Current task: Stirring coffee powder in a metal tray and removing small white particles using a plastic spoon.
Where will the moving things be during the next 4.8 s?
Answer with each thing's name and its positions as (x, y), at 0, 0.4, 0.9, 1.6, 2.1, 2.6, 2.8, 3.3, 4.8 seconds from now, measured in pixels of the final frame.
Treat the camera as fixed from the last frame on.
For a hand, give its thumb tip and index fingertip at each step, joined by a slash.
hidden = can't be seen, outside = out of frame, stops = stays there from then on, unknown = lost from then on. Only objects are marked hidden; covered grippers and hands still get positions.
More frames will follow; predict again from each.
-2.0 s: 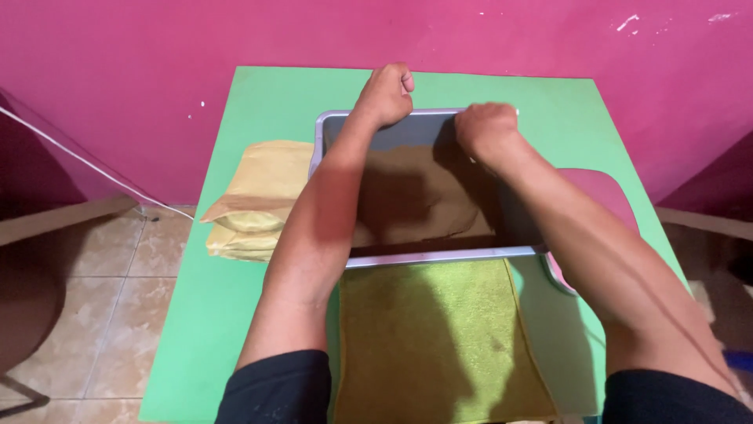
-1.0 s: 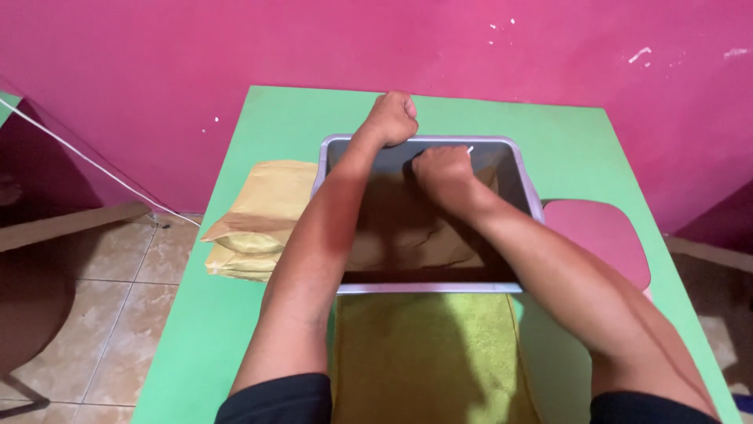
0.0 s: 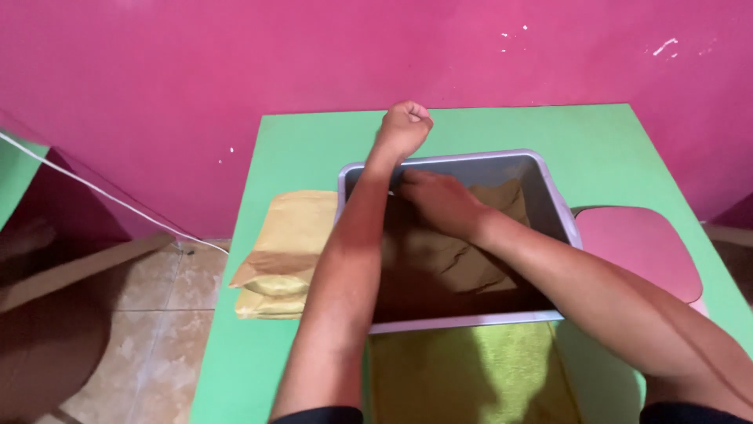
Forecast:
white plastic spoon: (406, 192) (419, 202) (423, 197) (452, 217) (444, 226) (429, 228) (429, 224) (440, 202) (427, 195)
left hand: (429, 124)/(429, 119) (428, 123)/(425, 119) (426, 118)/(425, 120) (430, 125)/(430, 126) (437, 127)/(432, 127) (469, 123)/(460, 127) (479, 140)/(464, 146) (449, 134)/(437, 151) (433, 137)/(419, 156)
right hand: (401, 197)/(398, 197) (425, 207)/(419, 205) (433, 195)/(438, 199) (454, 216)/(455, 215) (446, 233)/(450, 221) (430, 231)/(432, 228) (428, 227)/(428, 219) (431, 200)/(451, 192) (417, 190)/(425, 199)

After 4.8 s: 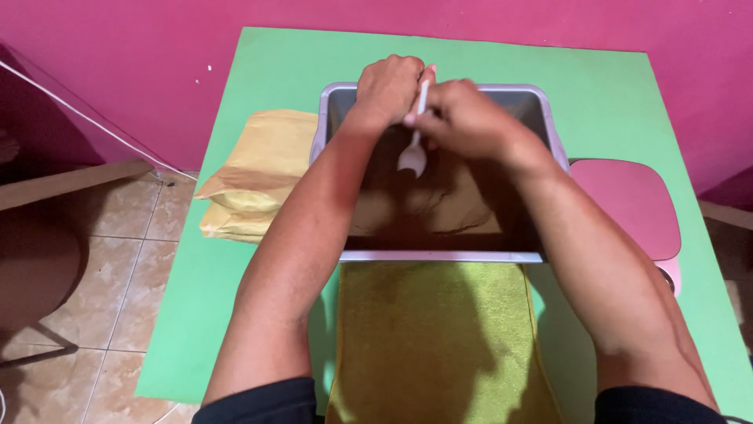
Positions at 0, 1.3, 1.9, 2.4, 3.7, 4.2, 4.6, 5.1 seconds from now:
white plastic spoon: (418, 127) (370, 189) (396, 145) (375, 145) (384, 116) (385, 111) (377, 122) (363, 145)
left hand: (431, 67)/(415, 89) (423, 59)/(413, 70) (423, 53)/(412, 64) (420, 47)/(410, 62) (412, 30)/(403, 49) stops
right hand: (406, 120)/(415, 132) (368, 180)/(370, 178) (399, 127)/(394, 135) (374, 136)/(370, 137) (389, 103)/(388, 104) (389, 98)/(389, 99) (379, 110)/(377, 112) (368, 131)/(361, 134)

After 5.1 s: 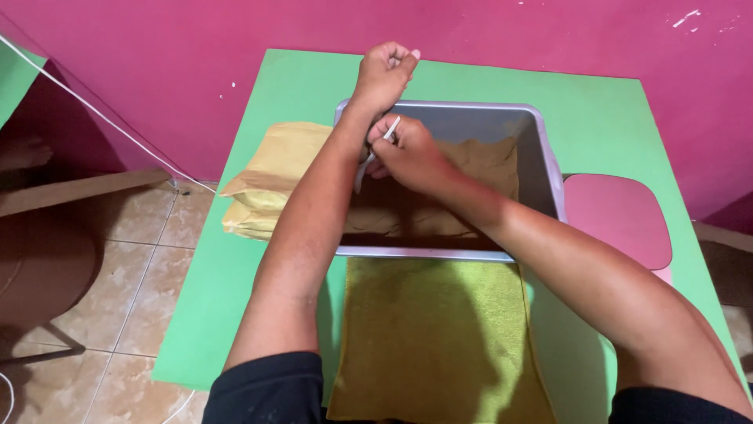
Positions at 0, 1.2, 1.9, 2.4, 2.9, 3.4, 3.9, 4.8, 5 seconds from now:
white plastic spoon: (373, 154) (424, 211) (490, 219) stops
left hand: (418, 52)/(411, 68) (434, 97)/(412, 87) (429, 91)/(411, 98) (425, 89)/(409, 98) (425, 89)/(410, 96) (425, 87)/(413, 91) (428, 89)/(414, 93) (459, 102)/(474, 58) (499, 113)/(506, 48)
right hand: (379, 140)/(372, 142) (431, 209)/(433, 212) (691, 144)/(650, 161) (702, 189)/(662, 215) (709, 196)/(671, 215) (738, 181)/(751, 176) (691, 148)/(684, 153) (469, 103)/(480, 69) (528, 38)/(482, 61)

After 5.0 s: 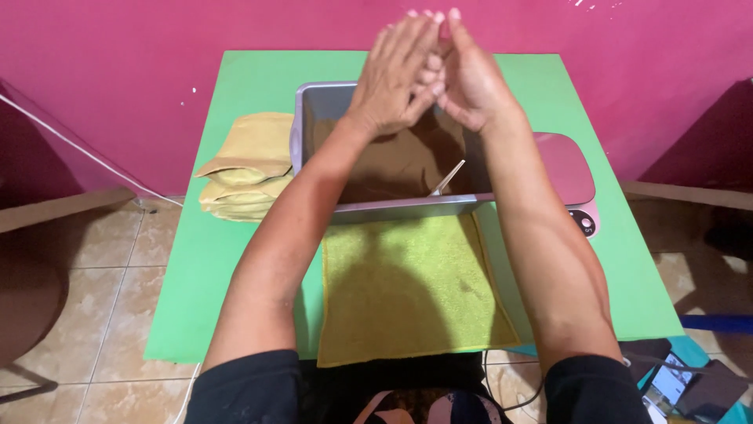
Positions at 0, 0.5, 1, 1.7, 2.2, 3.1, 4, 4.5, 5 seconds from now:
white plastic spoon: (447, 180) (447, 180) (436, 140) (418, 123) (446, 112) (407, 127) (411, 127) (455, 98) (456, 103)
left hand: (440, 83)/(437, 23) (382, 78)/(367, 87) (379, 79)/(368, 92) (378, 74)/(370, 86) (377, 80)/(367, 92) (362, 74)/(357, 78) (364, 72)/(360, 78) stops
right hand: (451, 9)/(417, 33) (490, 160)/(459, 131) (431, 131)/(430, 133) (416, 123)/(409, 123) (457, 103)/(450, 98) (412, 133)/(398, 127) (421, 141)/(399, 125) (465, 81)/(460, 78) (441, 115)/(446, 106)

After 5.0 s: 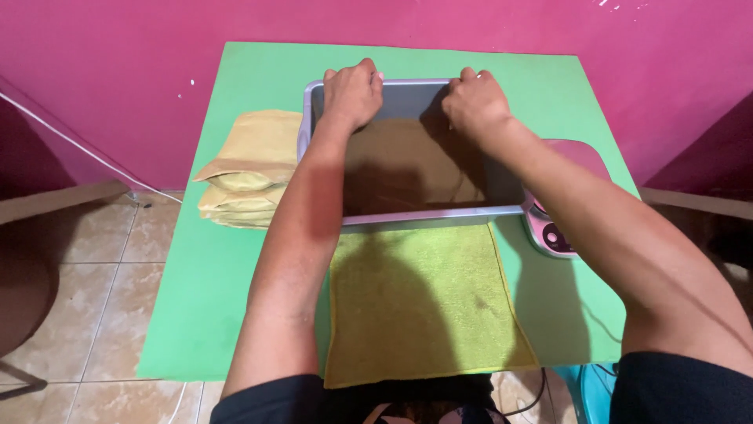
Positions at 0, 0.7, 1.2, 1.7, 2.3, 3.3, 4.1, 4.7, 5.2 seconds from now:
white plastic spoon: (467, 108) (469, 115) (468, 127) (480, 164) hidden (436, 146) (409, 160) (400, 142) (419, 120)
left hand: (378, 73)/(371, 81) (376, 73)/(370, 82) (376, 72)/(370, 79) (378, 73)/(373, 81) (377, 73)/(371, 81) (373, 73)/(369, 80) (371, 75)/(364, 73) (363, 71)/(363, 67) (374, 73)/(363, 70)
right hand: (451, 121)/(457, 111) (486, 96)/(480, 97) (480, 103)/(473, 108) (485, 132)/(478, 142) (470, 111)/(465, 118) (435, 151)/(444, 144) (414, 154)/(422, 155) (408, 148)/(411, 143) (401, 124)/(399, 130)

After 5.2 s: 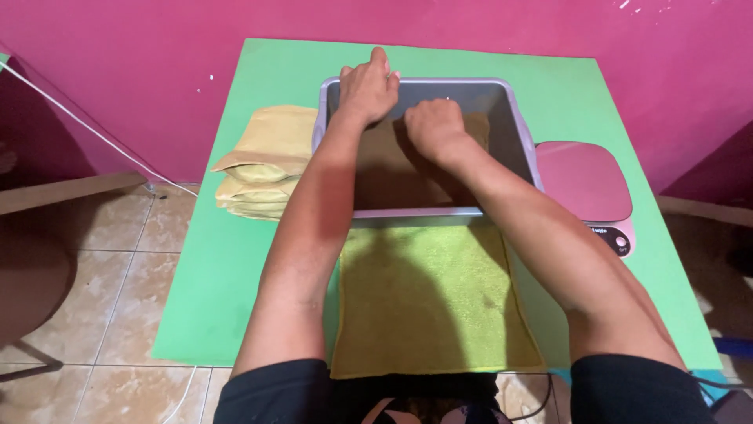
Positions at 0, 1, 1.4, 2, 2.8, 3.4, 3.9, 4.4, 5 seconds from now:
white plastic spoon: (438, 120) (413, 122) (420, 111) (398, 129) (406, 116) (433, 138) (462, 127) (466, 120) (488, 114)
left hand: (395, 73)/(384, 70) (403, 90)/(382, 71) (404, 90)/(385, 72) (397, 59)/(383, 71) (396, 45)/(388, 74) (399, 60)/(387, 74) (403, 64)/(391, 74) stops
right hand: (420, 124)/(417, 130) (427, 117)/(419, 123) (431, 107)/(429, 112) (401, 128)/(398, 132) (417, 109)/(411, 112) (443, 137)/(432, 141) (472, 134)/(468, 128) (486, 109)/(485, 113) (492, 86)/(491, 93)

